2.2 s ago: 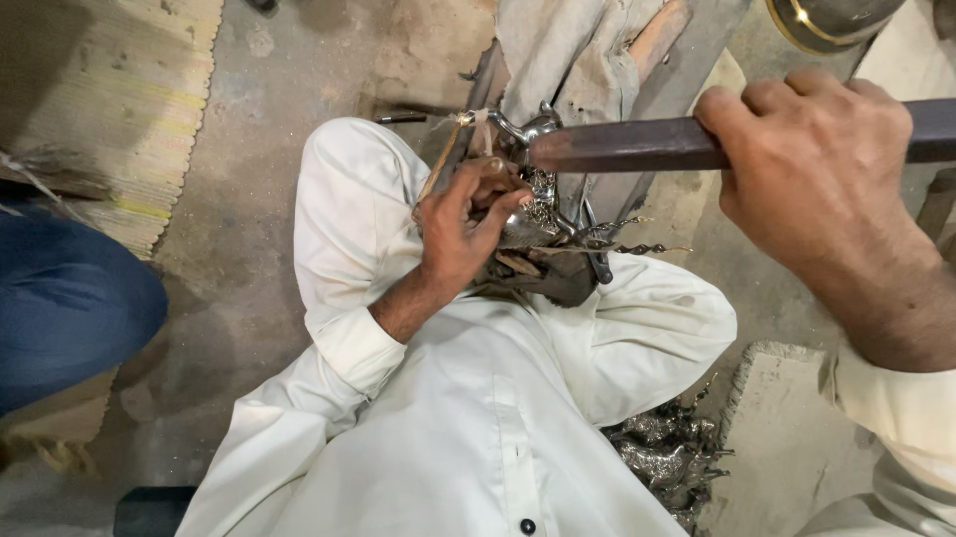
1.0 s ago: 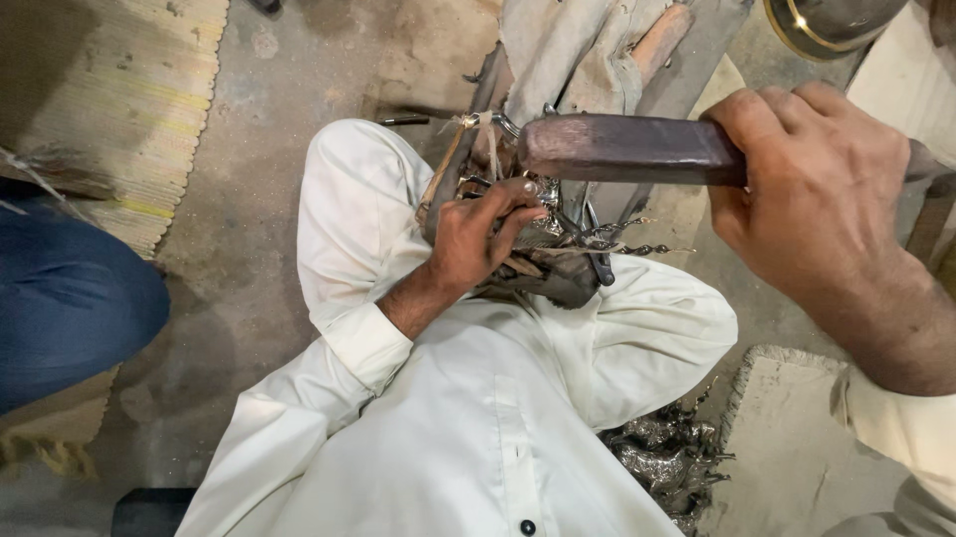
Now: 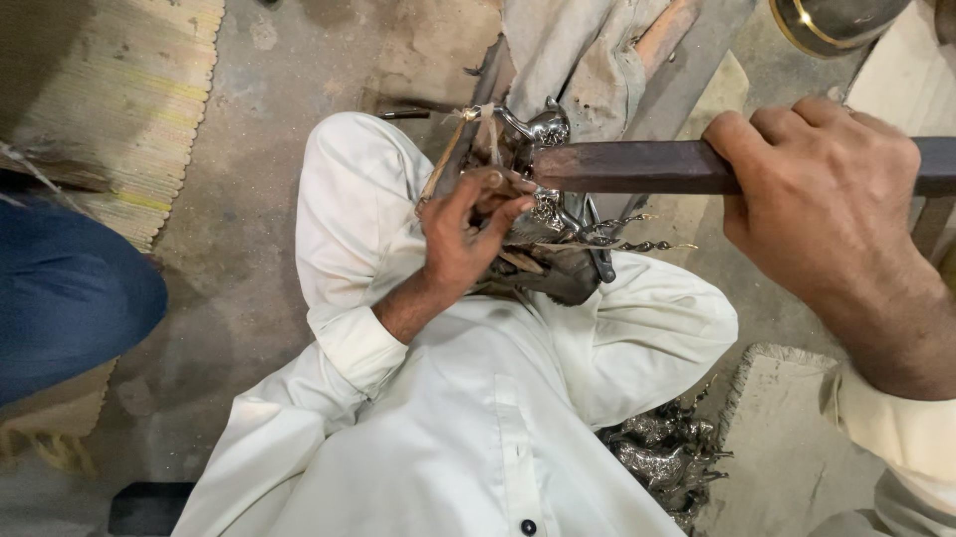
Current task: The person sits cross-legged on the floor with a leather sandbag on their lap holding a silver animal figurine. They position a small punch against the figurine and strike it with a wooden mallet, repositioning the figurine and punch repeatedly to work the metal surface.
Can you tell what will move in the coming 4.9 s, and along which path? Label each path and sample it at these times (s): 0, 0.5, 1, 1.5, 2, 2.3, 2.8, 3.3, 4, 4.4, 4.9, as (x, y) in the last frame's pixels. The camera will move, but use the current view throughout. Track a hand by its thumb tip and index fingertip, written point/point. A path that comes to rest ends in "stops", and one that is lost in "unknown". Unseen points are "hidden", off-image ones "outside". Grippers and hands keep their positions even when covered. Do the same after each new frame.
dark wooden mallet bar: (754, 167) (738, 167) (729, 170) (725, 173) (741, 174) (743, 171) (728, 194) (719, 208) (718, 185) (734, 184) (780, 191)
small brown punch: (517, 182) hidden hidden hidden hidden hidden (484, 183) (581, 156) (602, 178) stops
left hand: (521, 198)/(506, 177) (523, 216)/(510, 192) (523, 215)/(510, 199) (528, 215)/(515, 201) (523, 214)/(518, 190) (519, 213)/(513, 194) (498, 197)/(481, 172) (570, 194)/(583, 145) (578, 206)/(605, 168) stops
right hand: (742, 164)/(727, 147) (699, 146)/(705, 150) (715, 164)/(711, 154) (703, 163)/(703, 149) (715, 176)/(701, 156) (723, 163)/(714, 154) (721, 205)/(717, 178) (688, 246)/(704, 228) (702, 203)/(717, 178) (702, 202)/(722, 185) (705, 204)/(726, 191)

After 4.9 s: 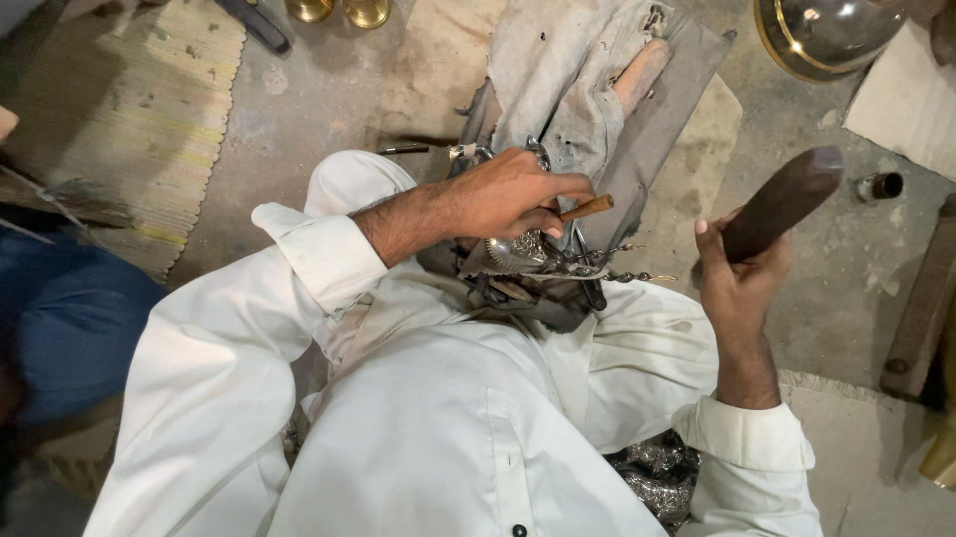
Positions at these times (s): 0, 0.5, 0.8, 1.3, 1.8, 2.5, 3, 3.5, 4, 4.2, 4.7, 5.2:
dark wooden mallet bar: (762, 219) (684, 241) (710, 252) (692, 246) (724, 254) (699, 316) (649, 345) (636, 335) (664, 355) (655, 350) (684, 366) (620, 332)
small brown punch: (584, 209) (591, 223) (594, 227) (593, 228) (595, 229) (599, 242) (597, 257) (596, 260) (598, 264) (597, 266) (602, 262) (598, 275)
left hand: (561, 237)/(584, 200) (566, 248)/(596, 210) (564, 250)/(600, 215) (563, 250)/(600, 217) (563, 251)/(601, 219) (568, 259)/(606, 234) (559, 266)/(594, 252) (560, 267)/(592, 255) (560, 265)/(597, 259) (560, 268)/(596, 260) (565, 273)/(600, 255) (560, 274)/(596, 268)
right hand: (690, 232)/(710, 220) (664, 270)/(677, 251) (669, 254)/(686, 244) (682, 258)/(695, 247) (683, 259)/(701, 252) (656, 330)/(678, 310) (597, 345)/(626, 336) (604, 344)/(636, 332) (607, 344)/(636, 337) (607, 346)/(636, 338) (623, 348)/(658, 340) (584, 355)/(607, 343)

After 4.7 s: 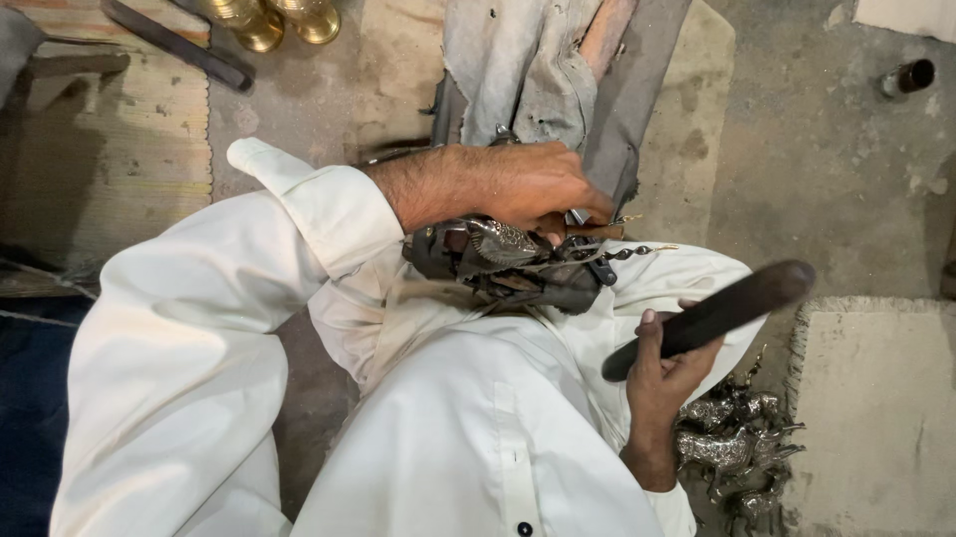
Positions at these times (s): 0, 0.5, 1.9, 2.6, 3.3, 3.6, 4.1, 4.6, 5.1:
dark wooden mallet bar: (705, 321) (633, 297) (637, 307) (705, 350) (677, 311) (665, 315) (706, 338) (885, 353) (856, 286)
small brown punch: (595, 231) (594, 246) (595, 251) (597, 245) (530, 163) (463, 184) (376, 214) (252, 254) (261, 265)
left hand: (559, 251)/(592, 225) (554, 253)/(590, 239) (553, 258)/(589, 243) (559, 257)/(596, 237) (530, 201)/(534, 153) (478, 215)/(472, 182) (399, 238)/(386, 208) (270, 262)/(273, 253) (272, 271)/(276, 267)
right hand: (638, 314)/(673, 299) (600, 327)/(621, 310) (614, 332)/(645, 317) (637, 324)/(673, 316) (638, 315)/(648, 301) (637, 313)/(642, 301) (670, 339)/(682, 326) (820, 345)/(839, 347) (797, 317)/(817, 305)

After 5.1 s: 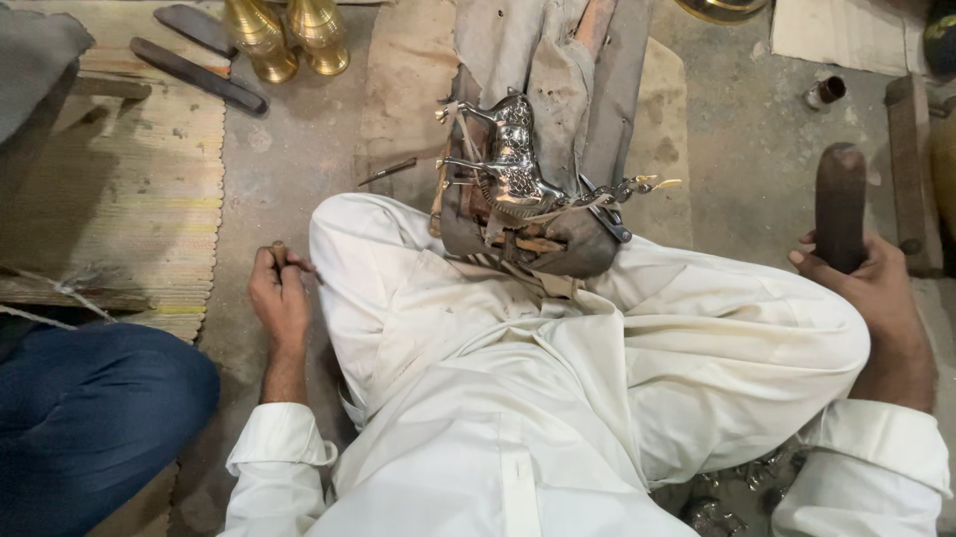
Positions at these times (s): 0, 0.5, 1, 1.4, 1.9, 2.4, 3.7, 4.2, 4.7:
dark wooden mallet bar: (839, 224) (800, 263) (851, 451) (808, 442) (664, 290) hidden hidden hidden hidden
small brown punch: (279, 257) (417, 190) (439, 194) (438, 206) (436, 211) (451, 214) (448, 192) stops
silver antelope figurine: (514, 160) (514, 160) (514, 160) (514, 160) (514, 160) (524, 143) (528, 145) stops
leather-covered work support: (542, 107) (542, 107) (542, 107) (542, 107) (542, 107) (542, 104) (550, 100) (557, 95) (555, 93)
left hand: (290, 264)/(294, 258) (435, 188)/(435, 181) (450, 191)/(448, 192) (446, 202)/(444, 192) (449, 207)/(447, 200) (464, 209)/(446, 213) (462, 188)/(448, 190) (470, 177)/(455, 178) (471, 180)/(452, 183)
right hand: (795, 262)/(809, 250) (766, 293)/(772, 282) (770, 431)/(771, 415) (771, 458)/(773, 442) (640, 311)/(643, 312) (634, 317)/(638, 311) (625, 223)/(605, 177) (626, 181)/(627, 167) (609, 216)/(607, 205)

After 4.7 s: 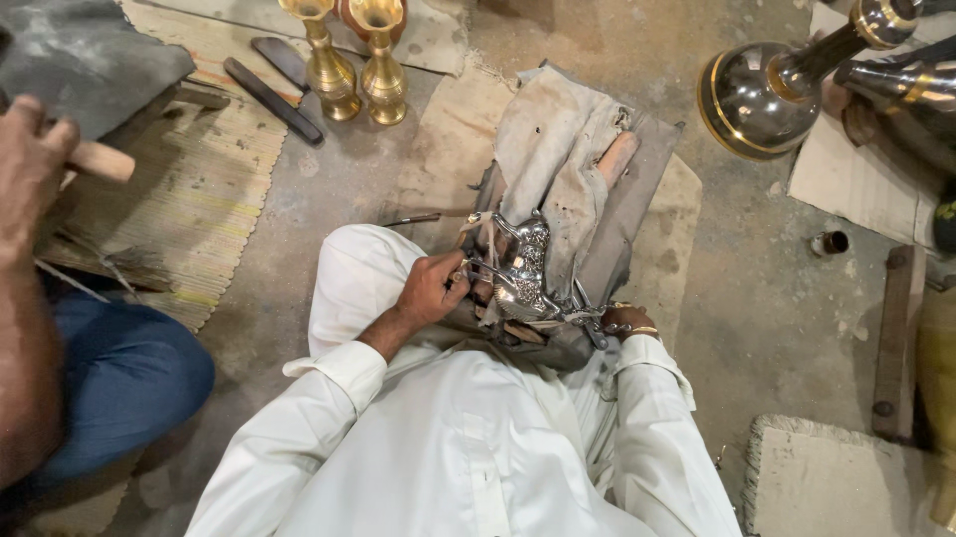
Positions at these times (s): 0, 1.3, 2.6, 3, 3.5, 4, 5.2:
dark wooden mallet bar: hidden hidden (696, 314) (720, 301) (645, 288) (665, 298) (715, 291)
small brown punch: (454, 277) (441, 250) (519, 240) (544, 272) (555, 279) (562, 289) (566, 294)
left hand: (473, 274)/(457, 269) (449, 258)/(447, 251) (522, 270)/(520, 247) (553, 292)/(546, 263) (550, 301)/(556, 270) (550, 311)/(563, 281) (532, 303)/(568, 282)
right hand: (596, 322)/(598, 309) (577, 460)/(595, 440) (664, 323)/(666, 319) (696, 326)/(690, 311) (647, 313)/(662, 289) (652, 310)/(664, 282) (694, 301)/(715, 292)

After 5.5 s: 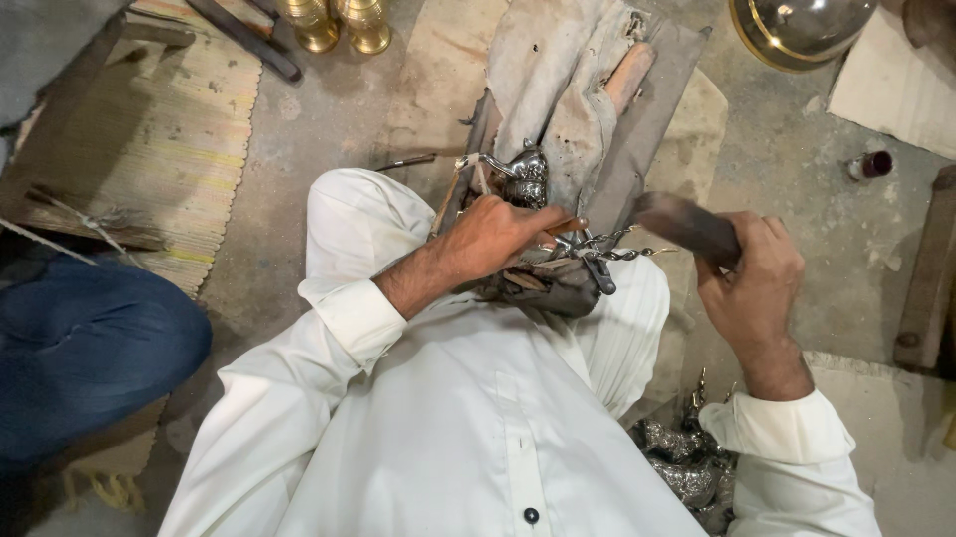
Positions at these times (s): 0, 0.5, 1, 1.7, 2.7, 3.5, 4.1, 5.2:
dark wooden mallet bar: (702, 233) (684, 226) (734, 224) (699, 242) (739, 246) (709, 264) (698, 286) (753, 271)
small brown punch: (566, 227) (546, 197) (564, 226) (573, 230) (570, 233) (576, 243) (579, 245) (571, 220)
left hand: (549, 242)/(566, 216) (543, 222)/(550, 186) (550, 245)/(562, 218) (546, 243)/(563, 221) (548, 246)/(568, 220) (554, 255)/(568, 231) (557, 257)/(573, 233) (559, 241)/(574, 209)
right hand: (703, 249)/(711, 226) (692, 251)/(704, 226) (700, 235)/(726, 216) (705, 256)/(703, 230) (701, 258)/(722, 242) (701, 284)/(706, 267) (689, 309)/(698, 292) (708, 303)/(719, 275)

